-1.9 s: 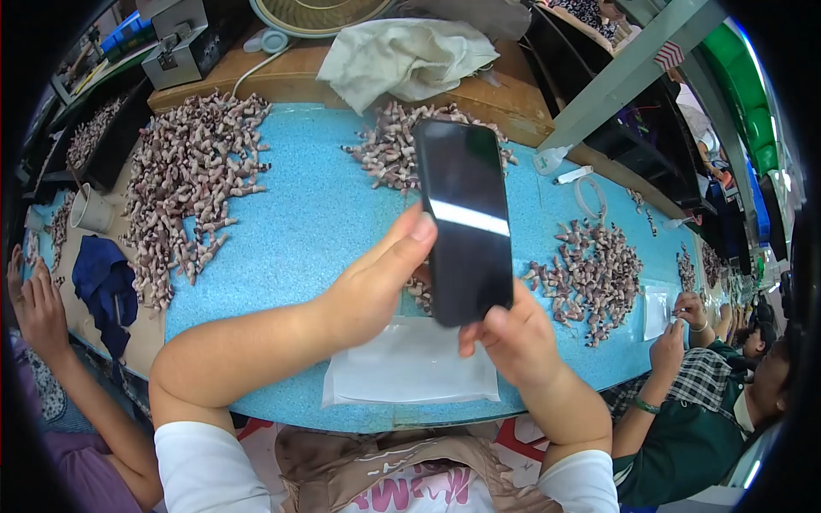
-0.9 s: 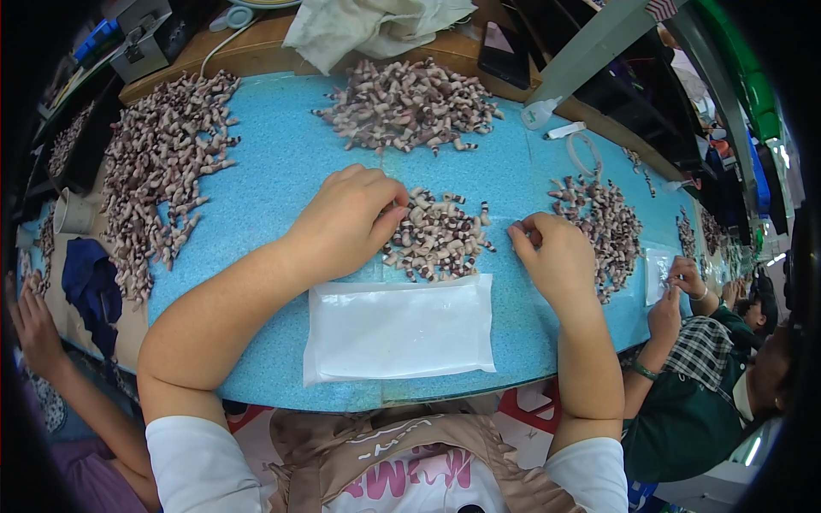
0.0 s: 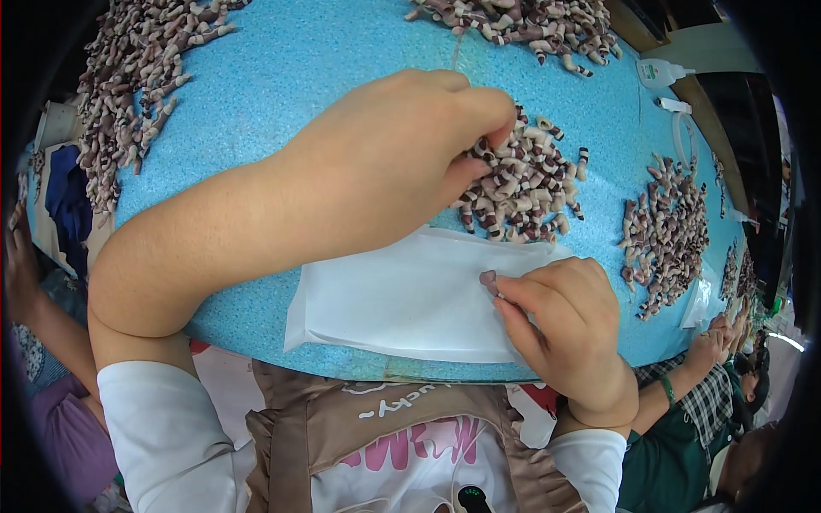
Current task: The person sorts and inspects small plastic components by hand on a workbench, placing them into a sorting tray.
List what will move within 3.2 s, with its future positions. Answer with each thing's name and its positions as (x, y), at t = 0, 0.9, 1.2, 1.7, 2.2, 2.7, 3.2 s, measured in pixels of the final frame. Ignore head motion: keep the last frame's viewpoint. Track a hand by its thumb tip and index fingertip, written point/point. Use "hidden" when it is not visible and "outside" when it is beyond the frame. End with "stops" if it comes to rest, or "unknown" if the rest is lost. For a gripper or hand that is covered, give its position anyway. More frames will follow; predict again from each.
mauve doll torso: (491, 282) (580, 260) (591, 244) (571, 252) (543, 257) (548, 262) (520, 300)
doll leg with striped boot: (488, 151) (527, 190) (538, 230) (537, 245) (517, 248) (542, 246) (503, 285)
left hand: (467, 166)/(479, 142) (533, 202)/(549, 175) (530, 240)/(539, 210) (516, 269)/(540, 201) (485, 258)/(525, 225) (515, 257)/(530, 209) (501, 311)/(486, 280)
right hand: (507, 304)/(507, 281) (602, 291)/(589, 243) (607, 268)/(595, 229) (596, 277)/(580, 237) (541, 283)/(556, 251) (548, 282)/(532, 247) (509, 320)/(519, 278)

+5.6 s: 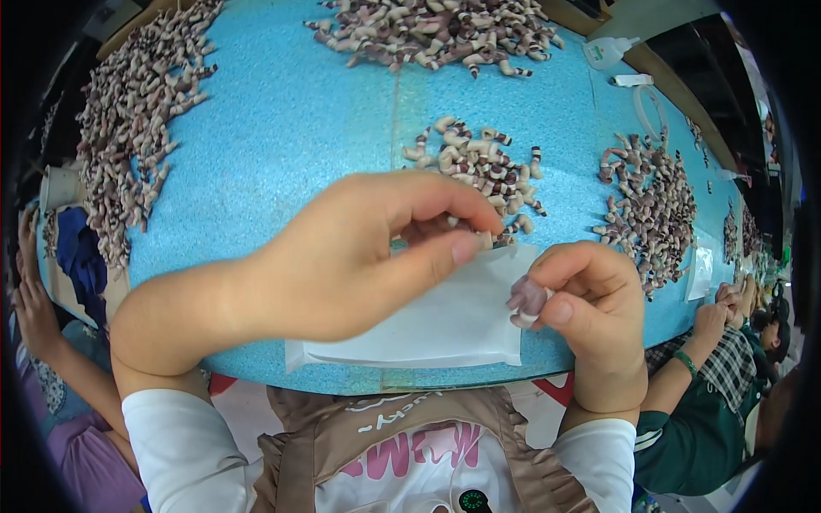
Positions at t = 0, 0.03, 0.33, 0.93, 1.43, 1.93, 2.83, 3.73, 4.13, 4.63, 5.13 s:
mauve doll torso: (529, 296) (534, 292) (531, 270) (503, 278) (496, 299) (499, 299) hidden hidden hidden hidden hidden
doll leg with striped boot: (472, 235) (471, 240) (485, 268) (474, 270) (470, 290) (473, 293) hidden hidden hidden hidden hidden
mauve doll torso: hidden hidden hidden hidden hidden hidden (585, 177) (513, 276) (474, 291) (507, 312) (524, 267)
doll leg with striped boot: hidden hidden hidden hidden hidden hidden hidden hidden (463, 153) (468, 192) (480, 260)
left hand: (462, 262)/(480, 222) (464, 265)/(484, 219) (468, 292)/(485, 211) (457, 294)/(489, 236) (460, 312)/(451, 287) (463, 315)/(457, 288) (399, 175)/(421, 143) (450, 180)/(457, 151) (461, 179)/(468, 149) (469, 215)/(480, 191) (478, 281)/(489, 258)
right hand: (551, 314)/(528, 278) (561, 308)/(535, 272) (560, 281)/(529, 258) (504, 304)/(505, 266) (483, 323)/(486, 279) (488, 320)/(491, 278) (600, 194)/(592, 157) (516, 301)/(504, 245) (487, 315)/(482, 291) (512, 336)/(493, 315) (547, 287)/(519, 258)

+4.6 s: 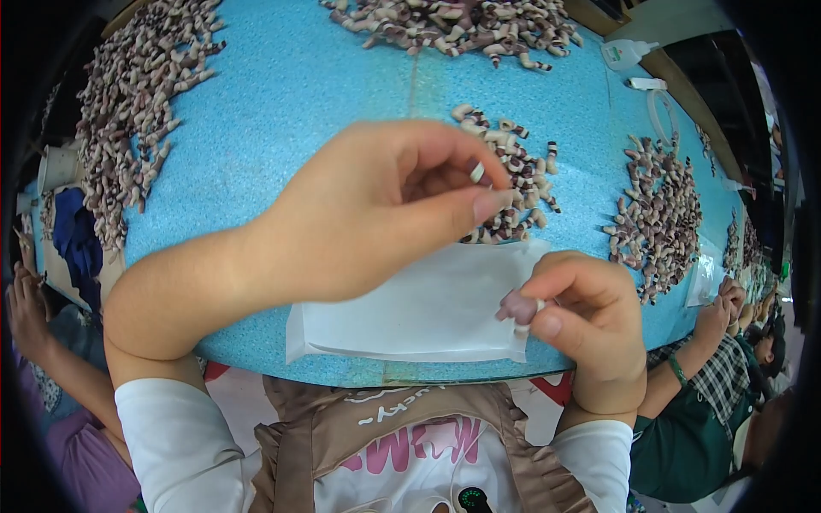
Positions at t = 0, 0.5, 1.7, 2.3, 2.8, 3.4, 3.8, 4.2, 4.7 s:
mauve doll torso: (518, 307) (538, 262) (495, 312) (498, 279) hidden hidden hidden hidden hidden
doll leg with striped boot: (488, 183) (496, 252) (477, 303) (477, 267) hidden hidden hidden hidden hidden
mauve doll torso: hidden hidden hidden hidden (611, 200) (551, 252) (468, 287) (496, 311) (535, 269)
doll leg with striped boot: hidden hidden hidden hidden hidden hidden (466, 149) (478, 156) (488, 259)
left hand: (488, 206)/(498, 183) (494, 274)/(503, 251) (459, 317)/(459, 297) (458, 285)/(440, 267) (411, 192)/(415, 159) (393, 174)/(413, 161) (458, 161)/(469, 137) (483, 188)/(478, 163) (486, 293)/(493, 258)
right hand: (523, 330)/(504, 309) (560, 283)/(534, 253) (487, 327)/(495, 302) (495, 316)/(505, 274) (599, 195)/(616, 196) (553, 281)/(562, 249) (495, 311)/(485, 288) (504, 333)/(496, 307) (555, 290)/(542, 256)

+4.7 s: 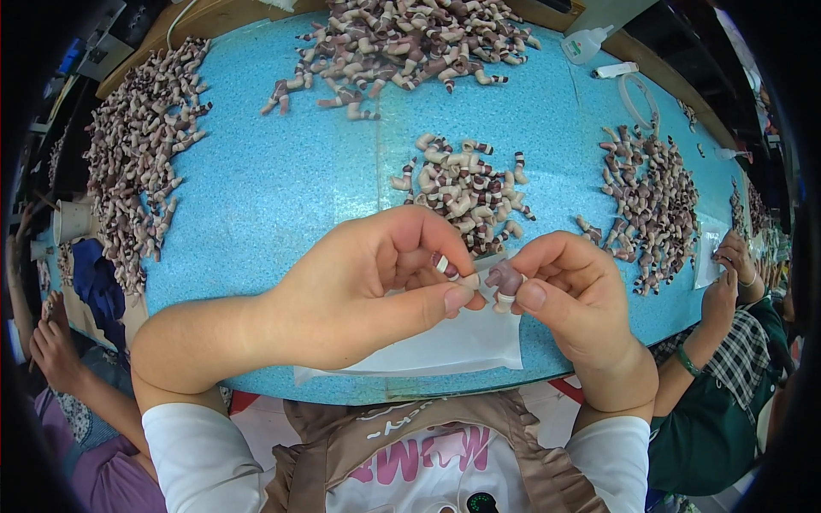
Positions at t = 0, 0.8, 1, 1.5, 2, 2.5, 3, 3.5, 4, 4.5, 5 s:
mauve doll torso: (504, 278) (490, 281) (485, 296) (473, 312) (366, 57) hidden hidden hidden hidden hidden hidden
doll leg with striped boot: (457, 274) (456, 268) (457, 285) (453, 299) (340, 50) hidden hidden hidden hidden hidden hidden
mauve doll torso: (591, 232) (591, 232) (591, 232) (591, 232) (572, 228) (549, 223) (459, 298) (490, 319) (513, 279) (488, 279) (489, 279)
doll leg with striped boot: hidden hidden hidden hidden hidden hidden hidden (428, 194) (454, 256) (452, 273) (459, 273)
left hand: (457, 306)/(463, 273) (456, 291)/(442, 271) (460, 313)/(435, 299) (444, 321)/(434, 309) (388, 145)/(369, 131) (384, 248)/(374, 233) (382, 196)/(392, 185) (432, 207)/(451, 193) (457, 276)/(462, 253) (457, 295)/(458, 268) (449, 296)/(452, 266)
right hand: (526, 296)/(510, 265) (496, 304)/(497, 271) (478, 316)/(470, 281) (470, 329)/(474, 303) (569, 222)/(583, 197) (561, 230)/(565, 224) (483, 320)/(469, 301) (505, 331)/(504, 302) (531, 300)/(521, 270) (500, 305)/(499, 276) (494, 296)/(495, 269)

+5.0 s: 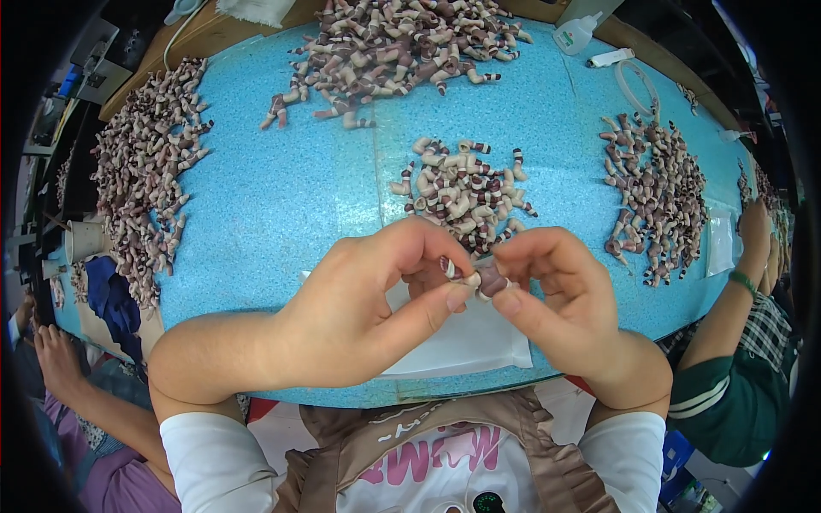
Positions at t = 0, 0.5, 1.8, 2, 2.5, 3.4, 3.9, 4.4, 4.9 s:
mauve doll torso: (491, 278) (493, 323) hidden hidden hidden hidden hidden hidden hidden
doll leg with striped boot: (460, 274) (467, 320) hidden hidden hidden hidden hidden hidden hidden
mauve doll torso: hidden hidden (593, 173) (584, 164) (570, 204) (479, 320) (470, 310) (524, 295) (504, 284)
doll leg with striped boot: hidden hidden hidden hidden hidden (423, 180) (433, 182) (459, 247) (466, 270)
left hand: (451, 297)/(454, 268) (452, 337)/(446, 316) (386, 204)/(403, 176) (380, 206)/(390, 181) (376, 190)/(391, 172) (420, 196)/(428, 174) (432, 204)/(438, 180) (457, 270)/(465, 254) (462, 297)/(472, 277)
right hand: (497, 295)/(497, 268) (480, 345)/(482, 311) (593, 188)/(603, 169) (590, 174)/(597, 155) (580, 219)/(578, 199) (490, 337)/(483, 310) (489, 328)/(478, 309) (541, 311)/(526, 286) (518, 301)/(507, 268)

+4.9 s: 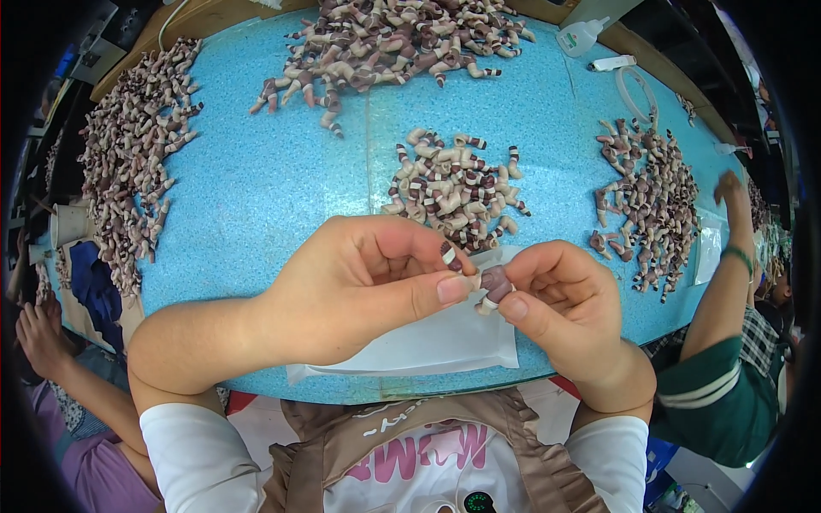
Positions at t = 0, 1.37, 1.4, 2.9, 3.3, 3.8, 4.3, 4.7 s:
mauve doll torso: (496, 283) (475, 322) (475, 322) (356, 123) (307, 119) stops
doll leg with striped boot: (460, 268) (455, 317) (456, 316) (372, 148) (323, 128) stops
mauve doll torso: hidden hidden hidden (585, 191) (592, 195) (587, 230) (467, 307) (446, 329)
left hand: (455, 295)/(464, 276) (436, 338)/(435, 313) (438, 338)/(436, 313) (367, 149)/(344, 171) (387, 182)/(371, 169) (367, 208)/(380, 187) (371, 191)/(379, 177) (410, 199)/(427, 171)
right hand: (511, 302)/(501, 267) (469, 346)/(475, 316) (470, 346)/(476, 316) (580, 207)/(594, 204) (587, 198)/(594, 180) (598, 251)/(569, 216) (477, 324)/(478, 299) (469, 341)/(460, 324)

